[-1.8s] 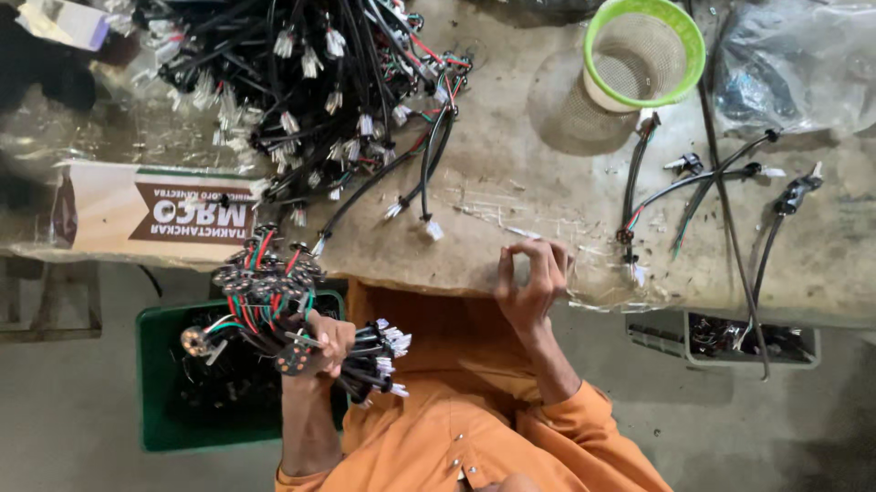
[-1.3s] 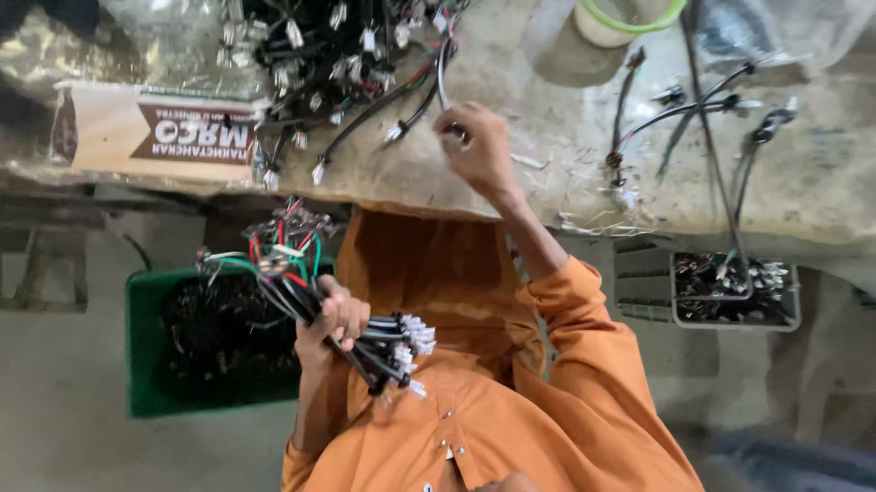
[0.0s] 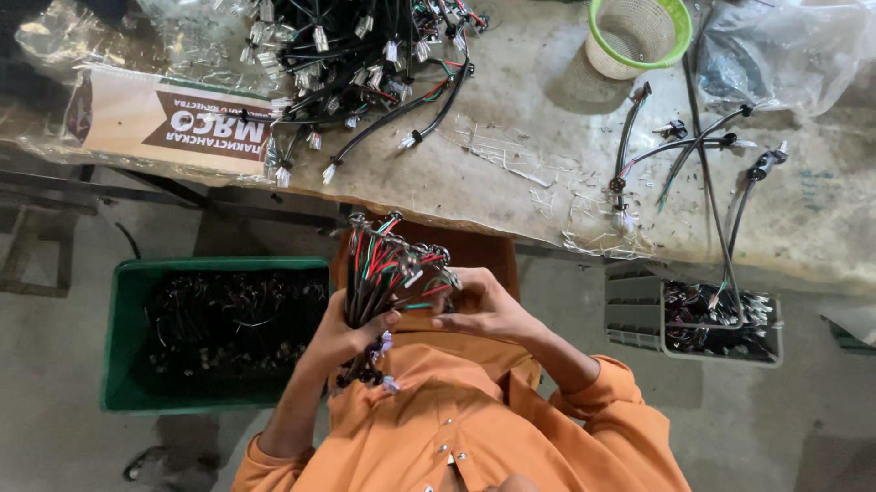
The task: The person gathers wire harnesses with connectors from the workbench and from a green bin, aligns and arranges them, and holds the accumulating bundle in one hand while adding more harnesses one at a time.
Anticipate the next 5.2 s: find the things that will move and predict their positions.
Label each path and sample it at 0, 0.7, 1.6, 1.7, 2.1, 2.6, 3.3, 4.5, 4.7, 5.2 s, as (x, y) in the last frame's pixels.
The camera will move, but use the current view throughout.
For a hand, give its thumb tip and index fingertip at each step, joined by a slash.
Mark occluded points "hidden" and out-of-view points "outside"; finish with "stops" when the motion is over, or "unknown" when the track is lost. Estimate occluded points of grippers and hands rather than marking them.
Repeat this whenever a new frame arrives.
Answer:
large bundle of black wire harnesses: (376, 294) (318, 290) (342, 289) (336, 287) (347, 273) (373, 283) (326, 287) (338, 290) (324, 292) (378, 281)
black wire harness with white connector: (443, 109) (443, 109) (443, 109) (449, 101) (435, 170) (434, 295) hidden hidden hidden hidden
black wire harness with white connector: hidden hidden hidden (436, 64) (436, 64) (436, 64) (441, 85) hidden hidden hidden
left hand: (398, 317)/(395, 308) (365, 303)/(342, 304) (376, 298)/(363, 294) (367, 296)/(353, 296) (382, 299)/(365, 267) (404, 302)/(397, 294) (355, 295)/(350, 285) (372, 297)/(355, 289) (356, 295)/(341, 288) (391, 282)/(389, 279)
right hand: (433, 324)/(439, 312) (454, 83)/(445, 77) (462, 106)/(443, 79) (475, 87)/(462, 71) (485, 166)/(459, 162) (473, 307)/(483, 294) (474, 100)/(470, 78) outside (468, 73)/(473, 55) (442, 319)/(438, 307)

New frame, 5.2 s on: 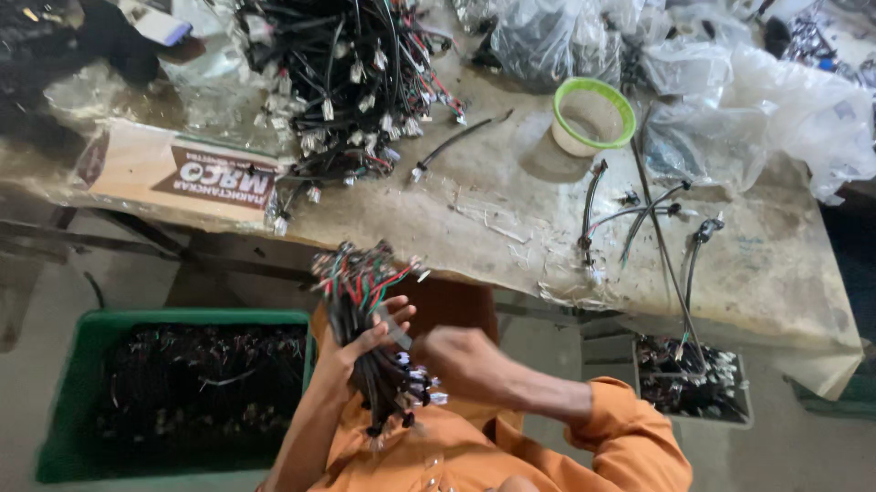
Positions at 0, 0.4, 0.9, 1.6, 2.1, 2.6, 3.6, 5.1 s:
large bundle of black wire harnesses: (367, 328) (376, 360) (393, 334) (383, 320) (357, 324) (381, 325) (340, 316) (368, 323)
black wire harness with white connector: (458, 137) (458, 137) (458, 137) (458, 137) (458, 137) (458, 137) (458, 137) (427, 297)
left hand: (379, 329)/(377, 326) (369, 402)/(390, 364) (405, 373)/(410, 348) (413, 340)/(413, 333) (382, 323)/(387, 320) (409, 351)/(401, 355) (374, 328)/(366, 316) (396, 341)/(384, 330)
right hand: (427, 367)/(423, 355) (428, 343)/(407, 300) (437, 324)/(429, 300) (424, 319)/(439, 274) (443, 328)/(462, 294) (454, 327)/(461, 315) (417, 339)/(423, 324) (481, 291)/(454, 275)

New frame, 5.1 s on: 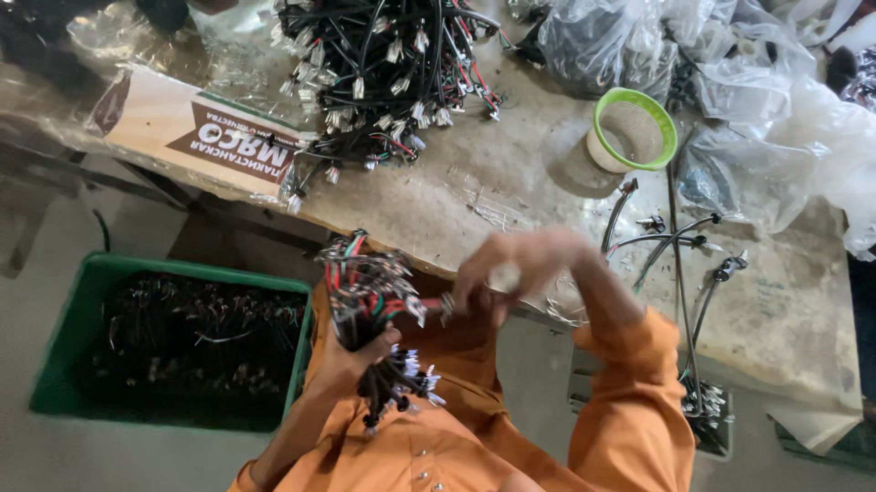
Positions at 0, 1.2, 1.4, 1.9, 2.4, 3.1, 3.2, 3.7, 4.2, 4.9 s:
large bundle of black wire harnesses: (370, 314) (413, 338) (370, 317) (325, 324) (318, 319) (375, 350) (347, 347) (320, 334) (329, 320) (369, 329)
black wire harness with white connector: hidden hidden hidden (472, 89) (543, 97) (420, 349) (415, 355) hidden hidden hidden
black wire harness with white connector: hidden hidden hidden hidden (461, 105) (461, 105) (461, 105) (479, 106) (456, 161) (456, 161)
left hand: (395, 336)/(385, 324) (410, 367)/(405, 315) (398, 354)/(393, 323) (359, 334)/(348, 324) (349, 339)/(336, 311) (379, 377)/(372, 328) (367, 373)/(358, 325) (345, 341)/(336, 325) (348, 348)/(332, 316) (365, 368)/(365, 326)
right hand: (491, 307)/(466, 286) (477, 379)/(483, 365) (482, 369)/(479, 354) (465, 105)/(476, 63) (569, 129)/(564, 112) (432, 355)/(432, 364) (439, 372)/(444, 376) (485, 138)/(499, 105) (508, 267)/(510, 252) (447, 346)/(459, 331)

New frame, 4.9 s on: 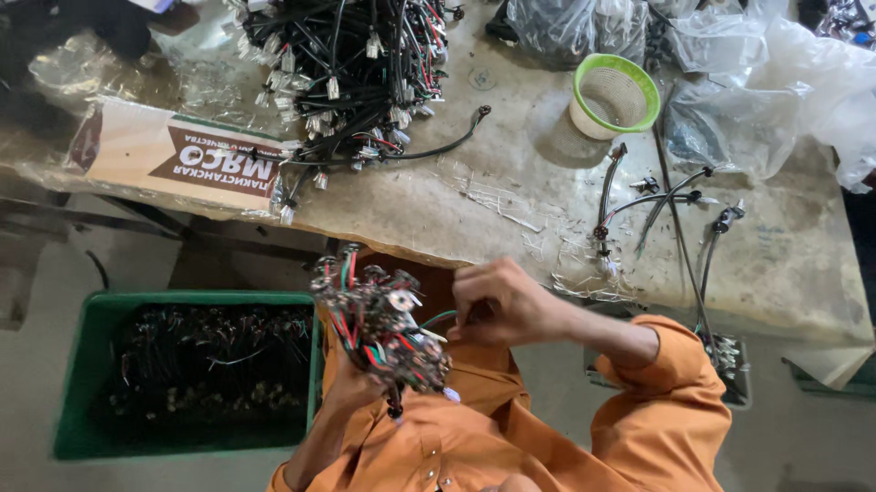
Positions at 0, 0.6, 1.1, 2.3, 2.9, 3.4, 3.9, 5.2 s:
large bundle of black wire harnesses: (379, 328) (329, 325) (331, 321) (316, 321) (298, 319) (320, 327) (311, 328) (331, 264)
black wire harness with white connector: (441, 149) (441, 149) (442, 149) (414, 295) (372, 267) (351, 265) (341, 269) hidden
black wire harness with white connector: hidden hidden hidden hidden hidden hidden (441, 51) (427, 148)
left hand: (381, 367)/(375, 325) (321, 309)/(347, 305) (344, 346)/(341, 323) (353, 338)/(339, 320) (333, 320)/(305, 304) (345, 323)/(334, 314) (339, 327)/(327, 319) (333, 249)/(332, 239)
right hand: (460, 332)/(469, 316) (500, 158)/(484, 147) (484, 163)/(464, 147) (450, 302)/(449, 291) (396, 245)/(386, 231) (410, 60)/(436, 16) (450, 80)/(459, 83) (404, 254)/(390, 238)

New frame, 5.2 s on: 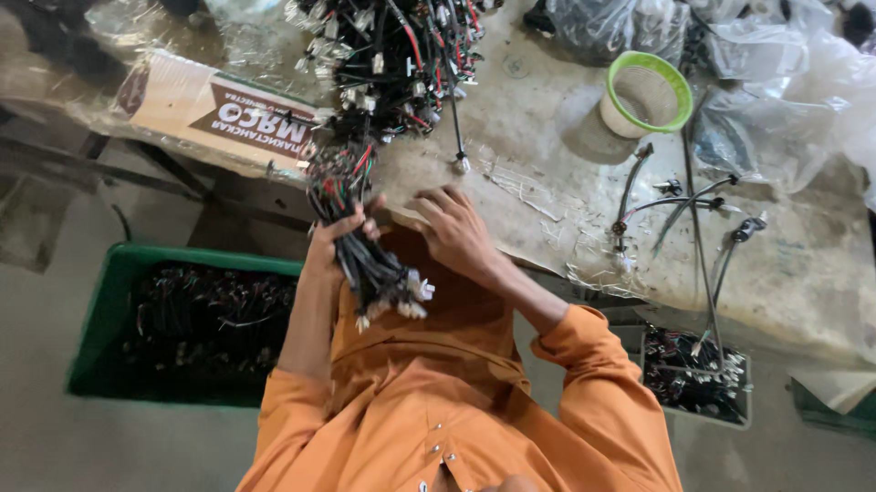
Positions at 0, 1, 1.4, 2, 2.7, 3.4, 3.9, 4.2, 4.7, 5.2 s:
large bundle of black wire harnesses: (353, 232) (311, 257) (372, 292) (390, 313) (408, 334) (298, 299) (146, 413) (197, 360) (260, 320) hidden
left hand: (357, 218)/(356, 209) (315, 280)/(323, 259) (357, 320)/(371, 291) (365, 347)/(384, 302) (381, 361)/(398, 333) (324, 323)/(312, 304) (176, 407)/(158, 416) (219, 356)/(205, 365) (258, 336)/(255, 339) (325, 344)/(325, 342)
right hand: (426, 228)/(414, 210) (341, 221)/(334, 237) (411, 298)/(400, 278) (493, 289)/(483, 267) (499, 295)/(479, 275) (457, 286)/(461, 253) (541, 212)/(570, 202) (544, 208)/(572, 198) (526, 217)/(553, 210) (512, 219)/(532, 214)

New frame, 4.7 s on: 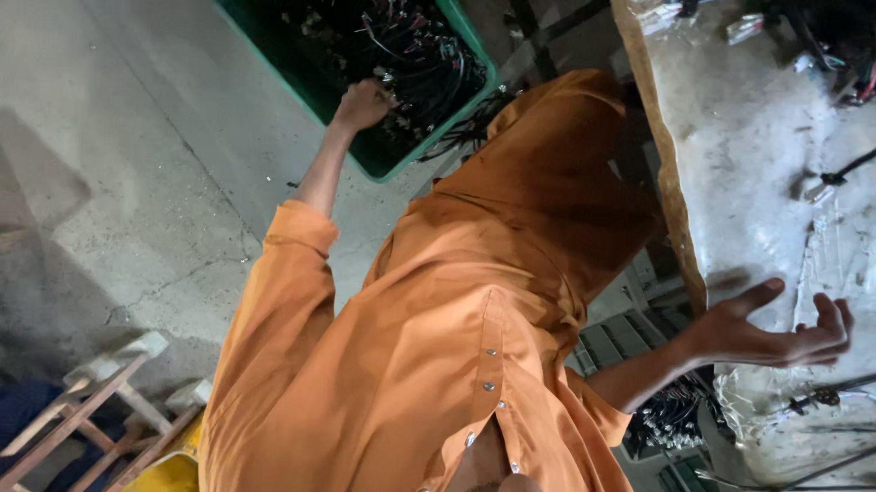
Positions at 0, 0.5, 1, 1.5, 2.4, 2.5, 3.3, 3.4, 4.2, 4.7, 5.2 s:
pair of black wire harnesses: hidden hidden hidden hidden hidden outside (684, 269) (676, 274) (640, 277) (628, 302) (621, 238)
left hand: (405, 93)/(399, 88) (450, 156)/(451, 150) (699, 91)/(714, 80) outside outside (822, 130)/(829, 140) (661, 262)/(656, 258) (657, 261)/(651, 258) (621, 261)/(639, 268) (589, 268)/(608, 272) (595, 235)/(580, 237)
right hand: (782, 287)/(812, 304) (766, 273)/(792, 292) (775, 276)/(801, 288) (781, 280)/(798, 291) (784, 289)/(813, 301) (798, 348)/(868, 359) (728, 370)/(745, 333) (726, 376)/(727, 340) (652, 341)/(670, 339) (646, 358)/(659, 337) (785, 339)/(813, 319)

